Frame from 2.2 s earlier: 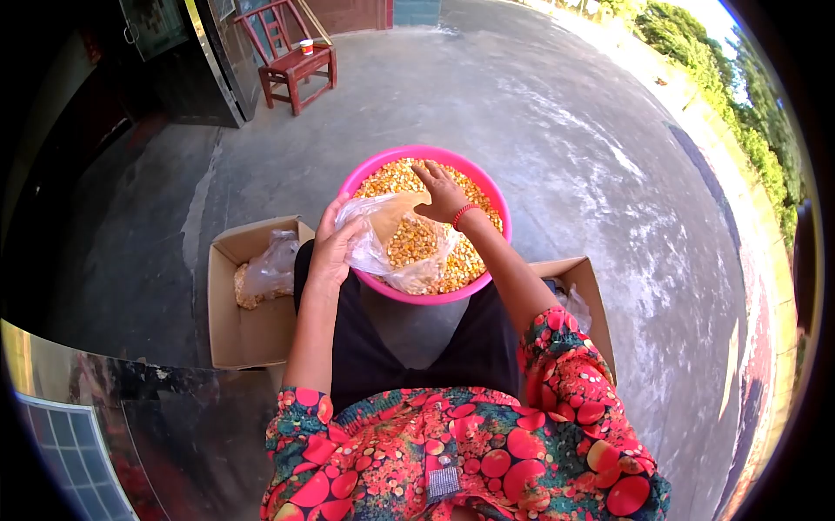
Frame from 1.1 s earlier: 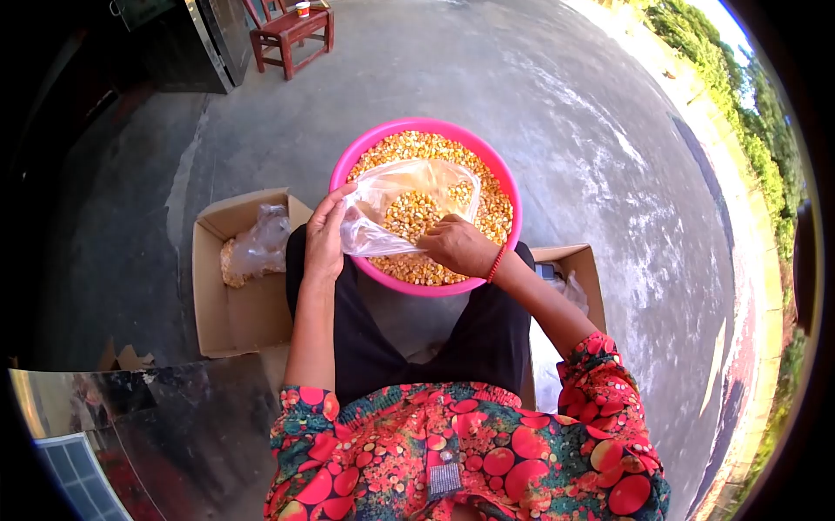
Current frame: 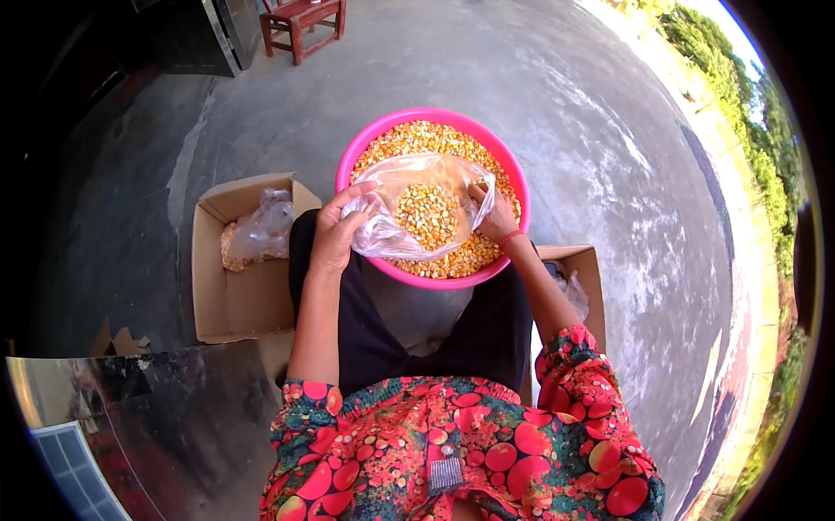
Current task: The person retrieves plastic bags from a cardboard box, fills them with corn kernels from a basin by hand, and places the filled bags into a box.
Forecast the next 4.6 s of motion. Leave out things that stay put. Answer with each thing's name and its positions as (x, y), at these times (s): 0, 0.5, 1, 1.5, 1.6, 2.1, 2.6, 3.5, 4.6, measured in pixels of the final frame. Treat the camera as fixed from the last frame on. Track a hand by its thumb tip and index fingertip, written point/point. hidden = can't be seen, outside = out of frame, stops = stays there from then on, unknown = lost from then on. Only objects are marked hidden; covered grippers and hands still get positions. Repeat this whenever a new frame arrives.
clear plastic bag: (420, 206) (416, 206) (402, 212) (415, 206) (416, 205) (417, 206) (411, 207) (414, 207) (401, 211)
handful of corn kernels: hidden (490, 189) (424, 177) (453, 191) (458, 193) (477, 203) (464, 145) (478, 204) (420, 172)
left hand: (366, 214)/(372, 185) (368, 203)/(365, 183) (364, 200)/(360, 179) stops
right hand: (463, 204)/(465, 192) (489, 163)/(481, 170) (419, 156)/(409, 158) (481, 161)/(478, 156) (471, 186)/(470, 174) (462, 191)/(466, 192) (466, 117)/(457, 130) (461, 200)/(463, 192) (414, 149)/(405, 161)

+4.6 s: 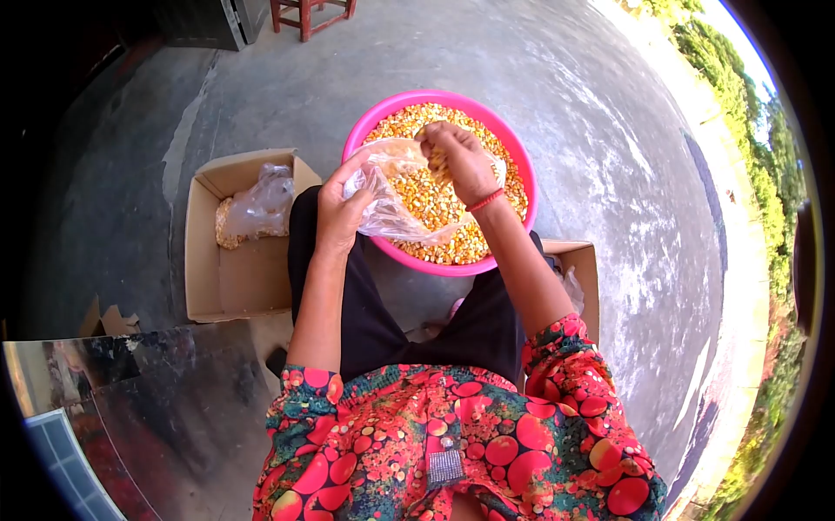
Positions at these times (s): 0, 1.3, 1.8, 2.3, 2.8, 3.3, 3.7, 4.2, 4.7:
clear plastic bag: (412, 193) (420, 170) (426, 173) (426, 172) (414, 176) (420, 177) (411, 173) (410, 166) (258, 206)
handful of corn kernels: (436, 154) hidden hidden (495, 189) (457, 148) hidden hidden hidden hidden
left hand: (374, 185)/(371, 152) (377, 175)/(368, 135) (388, 179)/(378, 136) (389, 180)/(378, 134) (387, 181)/(376, 136) (372, 170)/(370, 139) (332, 134)/(344, 114) (379, 83)/(395, 58) (234, 203)/(184, 106)
right hand: (432, 129)/(421, 140) (503, 121)/(483, 117) (470, 194)/(467, 183) (492, 161)/(485, 170) (457, 122)/(443, 128) (479, 148)/(476, 151) (498, 102)/(479, 103) (425, 117)/(408, 88) (222, 125)/(218, 139)

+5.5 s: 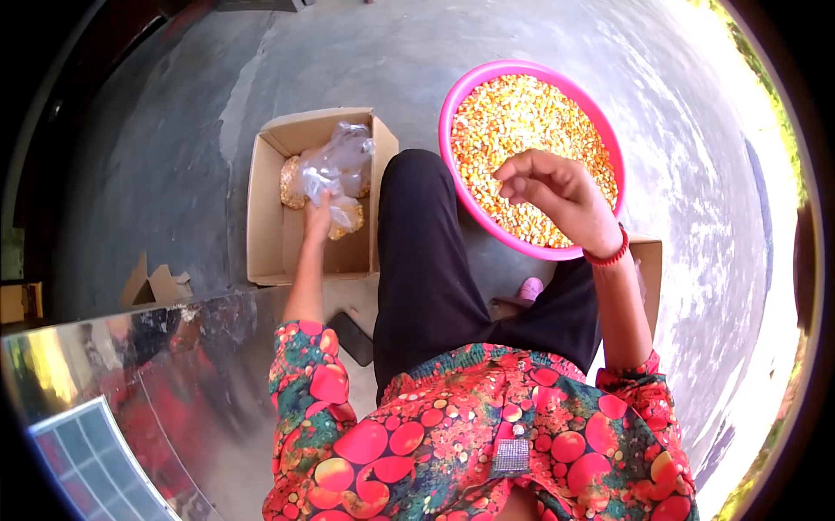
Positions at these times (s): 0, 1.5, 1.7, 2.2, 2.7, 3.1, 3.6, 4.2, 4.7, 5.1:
clear plastic bag: (339, 208) (326, 197) (330, 193) (320, 173) stops
clear plastic bag: hidden hidden hidden hidden hidden (615, 360) (630, 340) (673, 287) (622, 262) (609, 231)
left hand: (323, 188)/(332, 191) (369, 212)/(367, 187) (368, 219)/(366, 196) (374, 174)/(376, 167) (364, 197)/(366, 192) (363, 139)/(369, 130) (491, 99)/(494, 90) (653, 320)/(650, 252) (589, 239)/(603, 227) (531, 182)/(532, 158)
right hand: (515, 183)/(501, 180) (569, 235)/(559, 231) (558, 232)/(548, 231) (584, 226)/(574, 223) (641, 313)/(640, 311) (609, 364)/(608, 361) (650, 332)/(646, 330) (669, 288)/(664, 279) (646, 295)/(647, 263) (669, 262)/(657, 261)

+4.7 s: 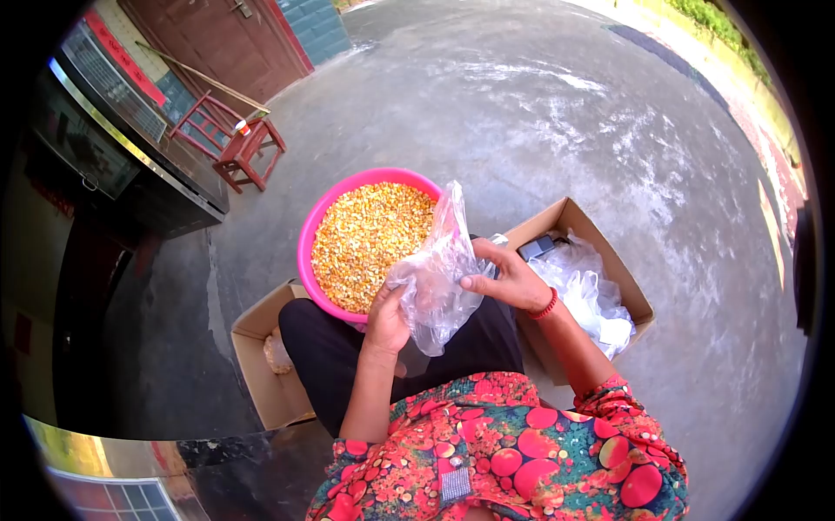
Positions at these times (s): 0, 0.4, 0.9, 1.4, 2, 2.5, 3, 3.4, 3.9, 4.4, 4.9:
clear plastic bag: (437, 276) (418, 263) (406, 282) (345, 313) (354, 319) (348, 272) (332, 224) (323, 205) (347, 209) (342, 216) (350, 222)
handful of corn kernels: hidden hidden hidden hidden hidden hidden hidden hidden (348, 265) (331, 211) (358, 216)
left hand: (404, 283)/(411, 265) (347, 280)/(341, 263) (366, 283)/(371, 283) (314, 303)/(321, 286) (326, 307)/(313, 286) (313, 253)/(318, 246) (305, 236)/(309, 236) (279, 219)/(298, 216) (317, 226)/(315, 223) (328, 231)/(327, 224) (311, 235)/(320, 230)
right hand: (464, 282)/(457, 257) (485, 232)/(477, 242) (391, 334)/(392, 325) (385, 337)/(369, 306) (356, 270)/(345, 264) (361, 271)/(352, 262) (361, 208)/(347, 189) (323, 294)/(317, 293) (337, 266)/(327, 259) (320, 193)/(322, 207) (344, 207)/(348, 217)

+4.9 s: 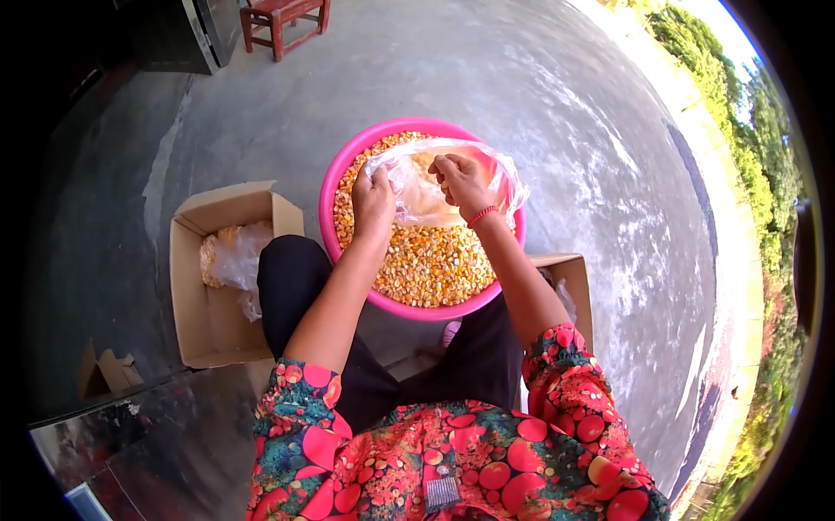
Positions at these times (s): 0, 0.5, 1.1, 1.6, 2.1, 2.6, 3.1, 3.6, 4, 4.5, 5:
clear plastic bag: (437, 182) (449, 177) (461, 181) (461, 178) (452, 181) (460, 175) (463, 176) (452, 176) (453, 172) (466, 179) (463, 178)
handful of corn kernels: (446, 180) hidden hidden (414, 228) (431, 168) (435, 205) (438, 243) (478, 177) (432, 167) (434, 206) (435, 243)
left hand: (377, 168)/(389, 166) (397, 176)/(391, 173) (384, 168)/(385, 152) (390, 168)/(389, 151) (397, 162)/(387, 154) (402, 168)/(384, 130) (408, 171)/(429, 147) (404, 172)/(376, 130) (398, 163)/(383, 126) (405, 167)/(428, 146) (410, 178)/(412, 151)
right hand: (437, 159)/(431, 172) (492, 185)/(489, 156) (395, 250)/(388, 236) (402, 231)/(408, 229) (417, 158)/(417, 162) (420, 262)/(412, 249) (425, 246)/(426, 239) (485, 147)/(473, 159) (431, 151)/(419, 150) (412, 263)/(405, 238) (421, 245)/(427, 242)

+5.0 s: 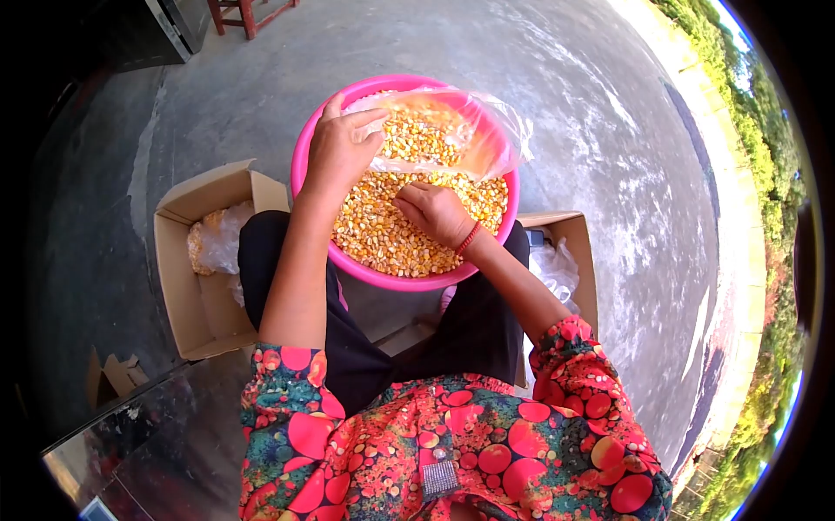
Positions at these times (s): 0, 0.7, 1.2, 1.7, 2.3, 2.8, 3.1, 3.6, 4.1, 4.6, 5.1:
handful of corn kernels: (414, 204) (459, 125) (447, 161) (433, 199) (402, 118) (410, 153) (414, 175) (421, 210) (430, 113) (430, 161) (429, 211)
left hand: (378, 137)/(378, 108) (370, 130)/(361, 78) (375, 139)/(367, 81) (377, 142)/(368, 81) (372, 139)/(364, 78) (375, 136)/(363, 79) (378, 140)/(364, 81) (385, 140)/(367, 81) (377, 140)/(368, 81) stops
right hand: (398, 207)/(404, 203) (450, 109)/(446, 106) (427, 218)/(420, 196) (421, 194)/(426, 192) (399, 89)/(388, 96) (390, 228)/(376, 207) (402, 233)/(400, 218) (408, 212)/(417, 209) (416, 107)/(418, 103) (438, 203)/(432, 192) (418, 213)/(423, 208)

